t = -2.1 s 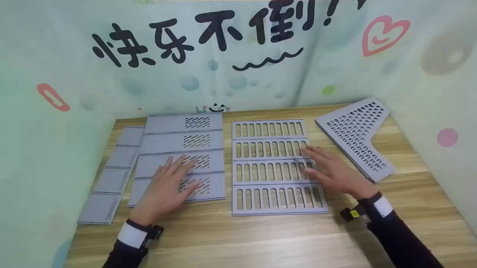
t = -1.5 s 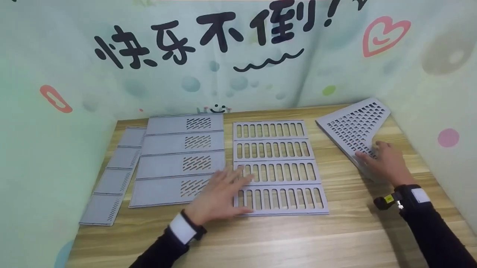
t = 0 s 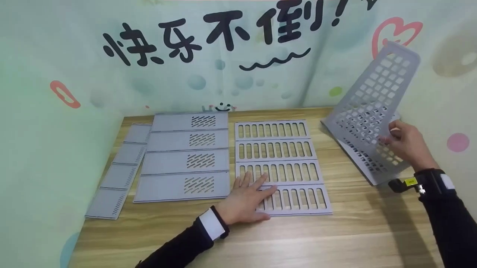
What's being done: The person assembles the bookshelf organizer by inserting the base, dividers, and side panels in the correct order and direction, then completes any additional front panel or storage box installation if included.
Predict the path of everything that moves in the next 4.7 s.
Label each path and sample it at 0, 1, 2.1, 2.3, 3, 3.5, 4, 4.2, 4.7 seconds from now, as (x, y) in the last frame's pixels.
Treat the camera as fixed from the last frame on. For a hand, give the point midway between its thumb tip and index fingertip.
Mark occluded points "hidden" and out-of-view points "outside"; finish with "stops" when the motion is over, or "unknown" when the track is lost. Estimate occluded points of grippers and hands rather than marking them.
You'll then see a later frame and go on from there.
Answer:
gray perforated L-shaped divider: (369, 115) (334, 106) (328, 103) stops
left hand: (273, 196) (264, 202) unknown
right hand: (380, 132) (360, 116) (353, 111) (352, 111) (352, 110) (346, 106) stops

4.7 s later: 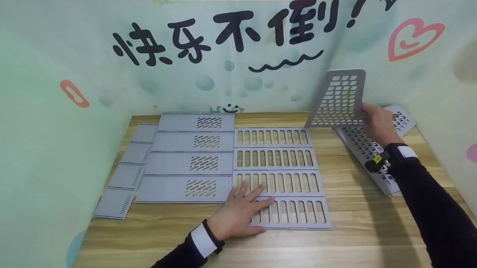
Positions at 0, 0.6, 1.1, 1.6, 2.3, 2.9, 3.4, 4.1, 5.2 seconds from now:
gray slotted base panel: (278, 175) (278, 175) (277, 175) (276, 174) (274, 175) (272, 175) (270, 176) (266, 178) hidden
gray perforated L-shaped divider: (340, 109) (338, 108) (339, 109) (337, 107) (336, 108) (332, 108) (331, 108) (330, 109) (280, 107)
right hand: (361, 111) (360, 111) (359, 110) (358, 109) (358, 110) (355, 110) (353, 110) (351, 110) (305, 112)

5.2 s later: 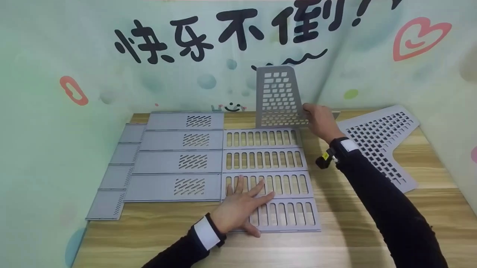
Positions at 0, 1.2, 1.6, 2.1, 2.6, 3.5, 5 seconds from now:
gray perforated L-shaped divider: (282, 106) (283, 105) (283, 105) (283, 105) (284, 105) (284, 104) (246, 107)
right hand: (307, 112) (331, 112) (330, 111) (329, 110) (327, 112) (308, 110) (371, 135)

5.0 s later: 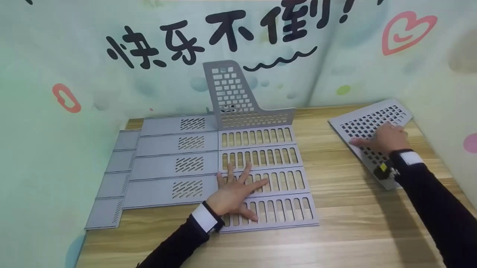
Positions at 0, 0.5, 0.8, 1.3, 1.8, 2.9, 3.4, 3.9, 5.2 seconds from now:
gray slotted base panel: (262, 174) (263, 175) (263, 174) (262, 174) (263, 174) (263, 174) (262, 174) (263, 173) (262, 163)
gray perforated L-shaped divider: (369, 132) (371, 130) (370, 120) (345, 113) (327, 120) (262, 126) (236, 126) hidden (235, 115)
gray perforated L-shaped divider: hidden hidden (368, 158) (368, 158) (368, 158) (368, 158) (368, 158) (368, 158) (350, 122)
left hand: (262, 194) (261, 197) (265, 214) (267, 211) (266, 210) (264, 211) (264, 211) (263, 209) (263, 200)
right hand: (364, 130) (378, 137) (373, 127) (351, 112) (336, 120) (274, 123) (251, 124) unknown

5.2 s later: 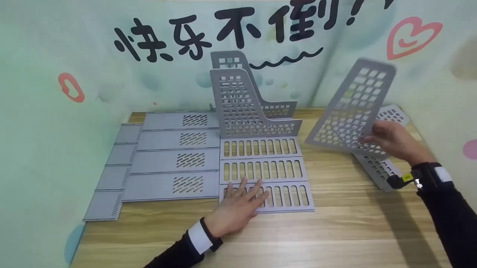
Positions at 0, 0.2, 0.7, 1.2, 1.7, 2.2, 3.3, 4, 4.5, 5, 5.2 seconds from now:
gray perforated L-shaped divider: (354, 121) (336, 130) (337, 133) (333, 134) (271, 135) (241, 133) stops
gray perforated L-shaped divider: (379, 165) (379, 165) (379, 165) (379, 165) (379, 165) (379, 165) (371, 135) (368, 122) (341, 150) (344, 154) (344, 154)
right hand: (359, 131) (350, 137) (348, 140) (344, 140) (288, 140) (260, 140) (370, 155) (371, 135) (359, 156) (358, 162) (360, 163)

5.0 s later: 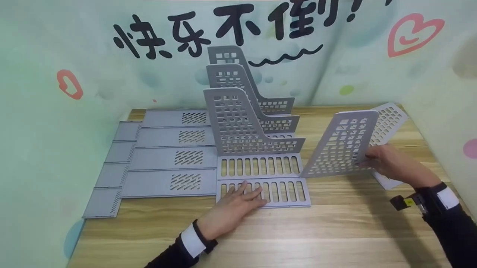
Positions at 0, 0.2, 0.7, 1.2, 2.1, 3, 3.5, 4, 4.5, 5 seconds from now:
gray slotted base panel: (260, 159) (260, 158) (255, 160) (273, 188) (265, 172) (264, 172) (264, 171) (263, 172) (241, 177) (283, 148)
gray perforated L-shaped divider: (343, 151) (343, 151) (290, 156) (238, 157) (243, 140) stops
gray perforated L-shaped divider: (383, 128) (383, 128) (383, 128) (383, 128) (369, 138) (373, 129) (347, 162) (334, 167) (280, 169) (241, 173)
left hand: (256, 199) (255, 199) (257, 199) (258, 200) (255, 186) (241, 193) (242, 192) (242, 192) (231, 178) (228, 177)
right hand: (357, 159) (359, 160) (313, 164) (266, 166) (366, 152) (373, 149) (367, 174) (354, 176) (303, 178) (271, 178)

